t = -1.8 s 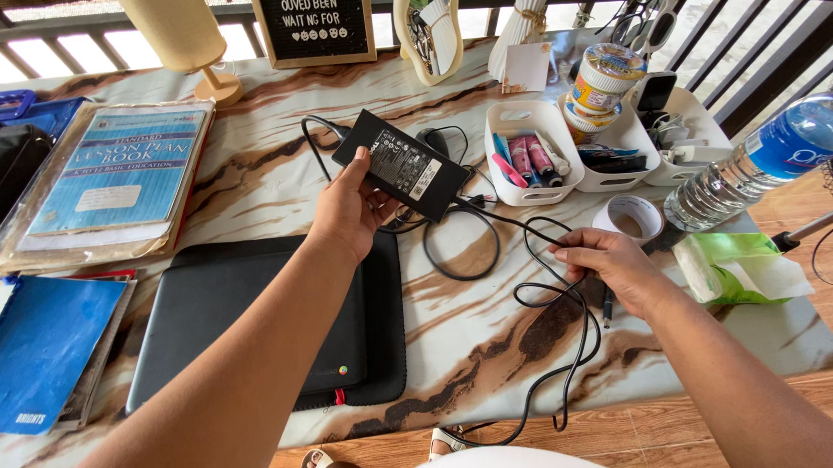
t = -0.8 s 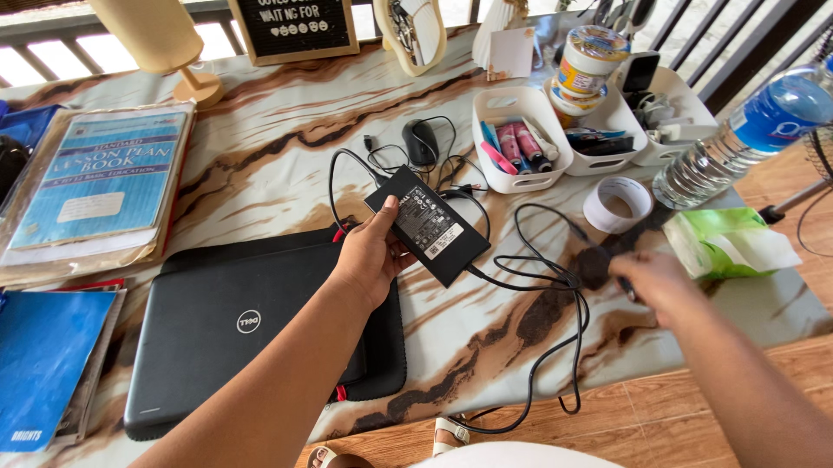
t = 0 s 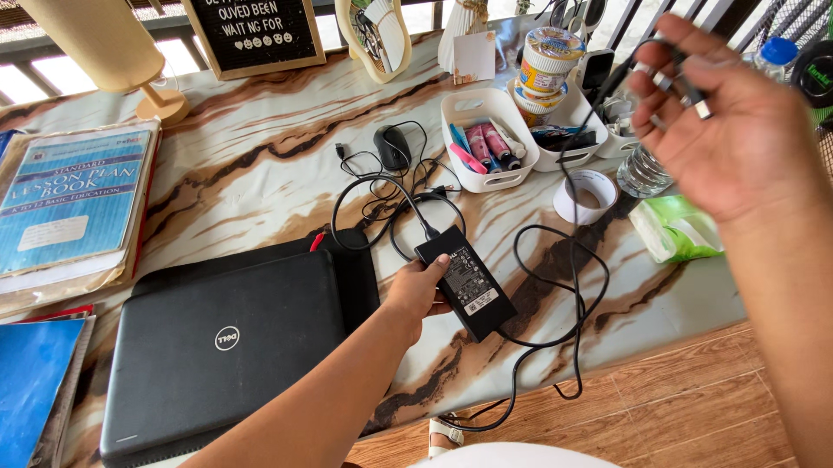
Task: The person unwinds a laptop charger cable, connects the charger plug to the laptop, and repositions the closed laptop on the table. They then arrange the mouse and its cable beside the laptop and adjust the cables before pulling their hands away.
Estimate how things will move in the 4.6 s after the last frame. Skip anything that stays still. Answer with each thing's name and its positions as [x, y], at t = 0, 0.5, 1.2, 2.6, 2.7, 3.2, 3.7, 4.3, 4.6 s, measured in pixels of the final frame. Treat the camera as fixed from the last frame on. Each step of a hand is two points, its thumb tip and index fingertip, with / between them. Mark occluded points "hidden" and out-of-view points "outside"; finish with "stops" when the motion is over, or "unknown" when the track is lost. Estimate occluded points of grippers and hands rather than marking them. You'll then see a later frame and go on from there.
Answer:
black laptop charger with cable: [466, 282] [440, 302] [439, 311] [449, 299] [447, 302] [449, 308] [458, 303] [538, 313] [543, 290]
left hand: [444, 256]/[452, 269] [429, 279]/[428, 284] [462, 205]/[476, 219] [324, 194]/[352, 210] [309, 193]/[338, 213] [187, 259]/[204, 272] [113, 328]/[122, 344] [167, 327]/[165, 349] [165, 329]/[164, 351]
right hand: [703, 73]/[675, 39] [536, 167]/[522, 135] [491, 215]/[487, 186] [448, 225]/[450, 192] [426, 231]/[424, 197] [425, 297]/[441, 245] [430, 285]/[465, 235] [520, 280]/[569, 254] [446, 251]/[444, 220]

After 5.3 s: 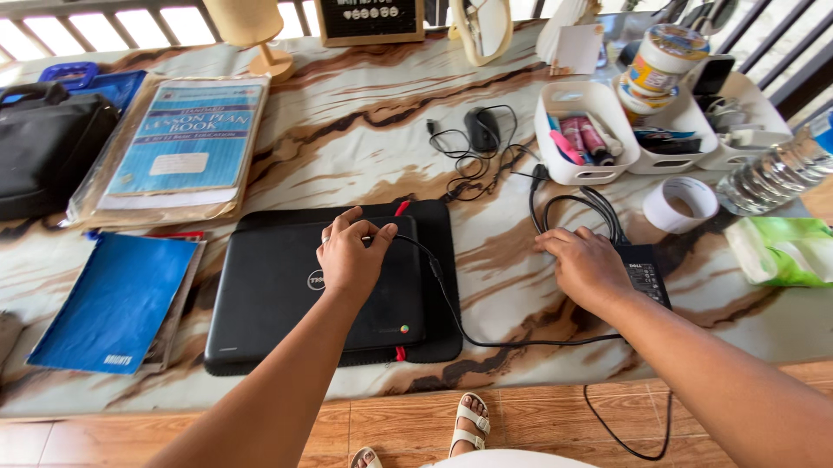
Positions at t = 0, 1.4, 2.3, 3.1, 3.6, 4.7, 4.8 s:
black laptop charger with cable: [643, 281] [650, 297] [641, 306] [638, 310] [647, 328] [488, 459] [407, 422]
black Dell laptop: [316, 286] [391, 289] [410, 284] stops
black laptop sleeve: [440, 286] [510, 285] [534, 292] stops
left hand: [395, 229]/[381, 242] [406, 275]/[385, 285] [424, 193]/[432, 215] [379, 186]/[395, 215] [353, 204]/[370, 230] [20, 327]/[64, 348] outside/[9, 373]
right hand: [564, 265]/[541, 248] [505, 283]/[513, 292] [597, 263]/[633, 226] [596, 267]/[607, 242] [598, 276]/[609, 257] [488, 340]/[503, 315] [397, 323]/[410, 298]

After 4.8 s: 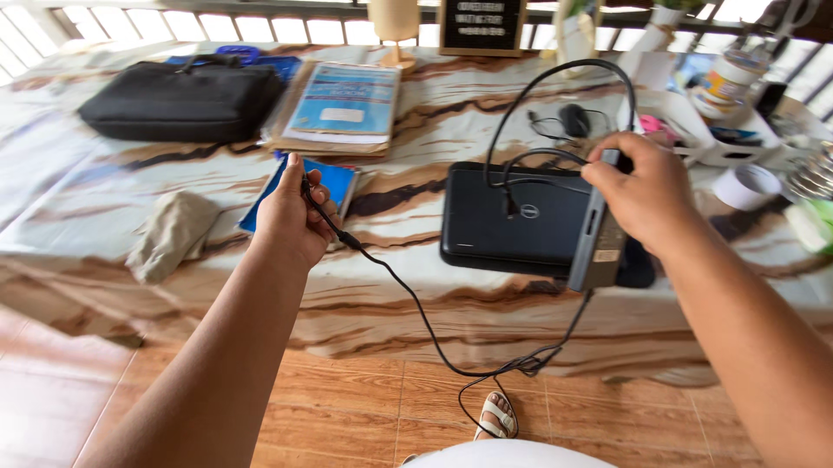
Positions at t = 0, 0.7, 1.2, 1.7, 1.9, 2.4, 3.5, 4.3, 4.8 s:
black laptop charger with cable: [599, 227] [404, 196] [375, 201] [364, 193] [369, 196] [373, 195] [354, 201] [373, 198] [363, 197]
left hand: [294, 155]/[314, 178] [105, 255]/[145, 273] [76, 294]/[124, 304] outside [169, 319]/[166, 325] [311, 319]/[325, 318] [78, 324]/[112, 324] [152, 371]/[118, 375] [151, 299]/[182, 300]
right hand: [587, 173]/[596, 160] [396, 153]/[406, 159] [369, 170]/[380, 149] [370, 310]/[363, 307] [338, 293]/[338, 294] [338, 254]/[335, 258] [273, 308]/[254, 281] [261, 281]/[268, 286] [250, 321]/[257, 334]

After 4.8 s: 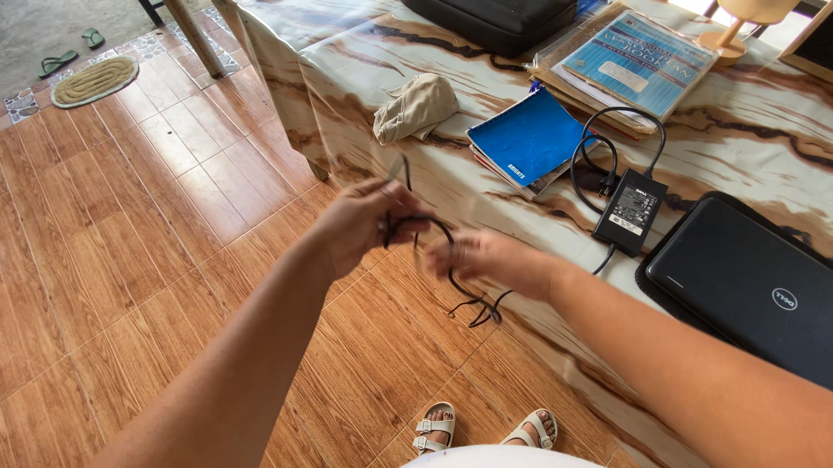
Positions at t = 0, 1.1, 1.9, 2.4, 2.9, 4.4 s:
black laptop charger with cable: [630, 211] [640, 208] [639, 214] [635, 218] [651, 207] [645, 214]
left hand: [394, 184]/[412, 199] [455, 231]/[439, 205] [495, 195]/[496, 203] [494, 149]/[505, 157] [559, 292]/[565, 285] [531, 200]/[527, 217]
right hand: [444, 249]/[438, 262] [506, 234]/[494, 227] [531, 223]/[532, 240] [512, 282]/[502, 288] [559, 206]/[540, 209] [583, 238]/[568, 258]

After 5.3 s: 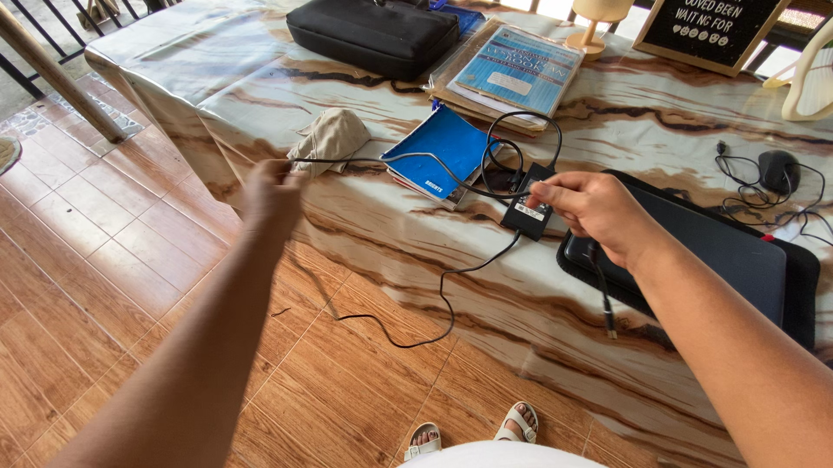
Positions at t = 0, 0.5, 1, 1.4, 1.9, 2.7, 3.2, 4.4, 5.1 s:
black laptop charger with cable: [531, 203] [532, 198] [535, 193] [532, 194] [532, 213] [528, 228] [531, 233] [529, 236] [526, 240]
left hand: [302, 172]/[294, 166] [501, 152]/[506, 160] [478, 125]/[483, 138] [563, 151]/[556, 157] [573, 174]/[570, 177] [561, 182]/[570, 178] [569, 184]/[572, 186] [569, 198]/[577, 200] [571, 203]/[577, 204]
right hand: [539, 188]/[535, 207] [512, 140]/[507, 158] [615, 181]/[598, 186] [592, 160]/[588, 152] [588, 202]/[603, 195] [572, 235]/[611, 209] [576, 235]/[610, 206] stops

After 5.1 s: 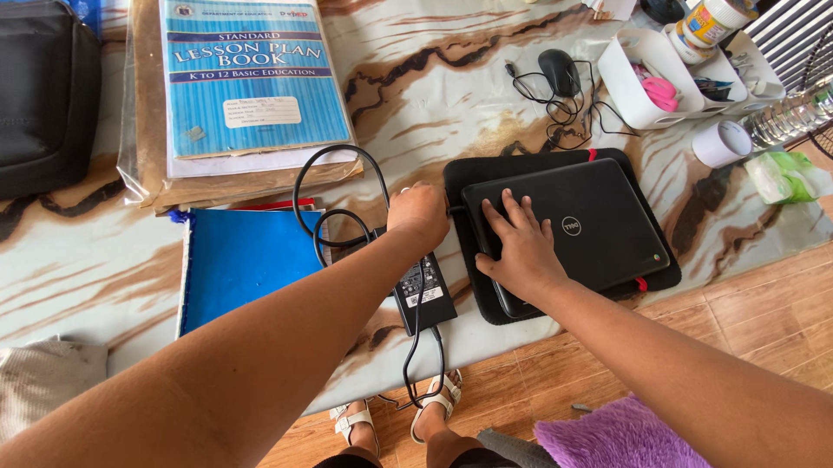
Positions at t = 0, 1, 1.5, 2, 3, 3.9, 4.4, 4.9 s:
black laptop charger with cable: [420, 286] [415, 280] [415, 276] [404, 297] outside outside outside outside
crumpled beige cloth: [49, 377] [49, 377] [49, 377] [49, 377] [49, 377] [42, 352] [70, 304] [51, 321]
left hand: [438, 217]/[441, 212] [381, 260]/[359, 239] [411, 246]/[357, 236] [384, 284]/[346, 270] outside outside outside outside
right hand: [478, 261]/[486, 202] [418, 289]/[436, 244] [441, 301]/[447, 246] [449, 311]/[460, 270] [414, 330]/[415, 292] [26, 441]/outside outside outside

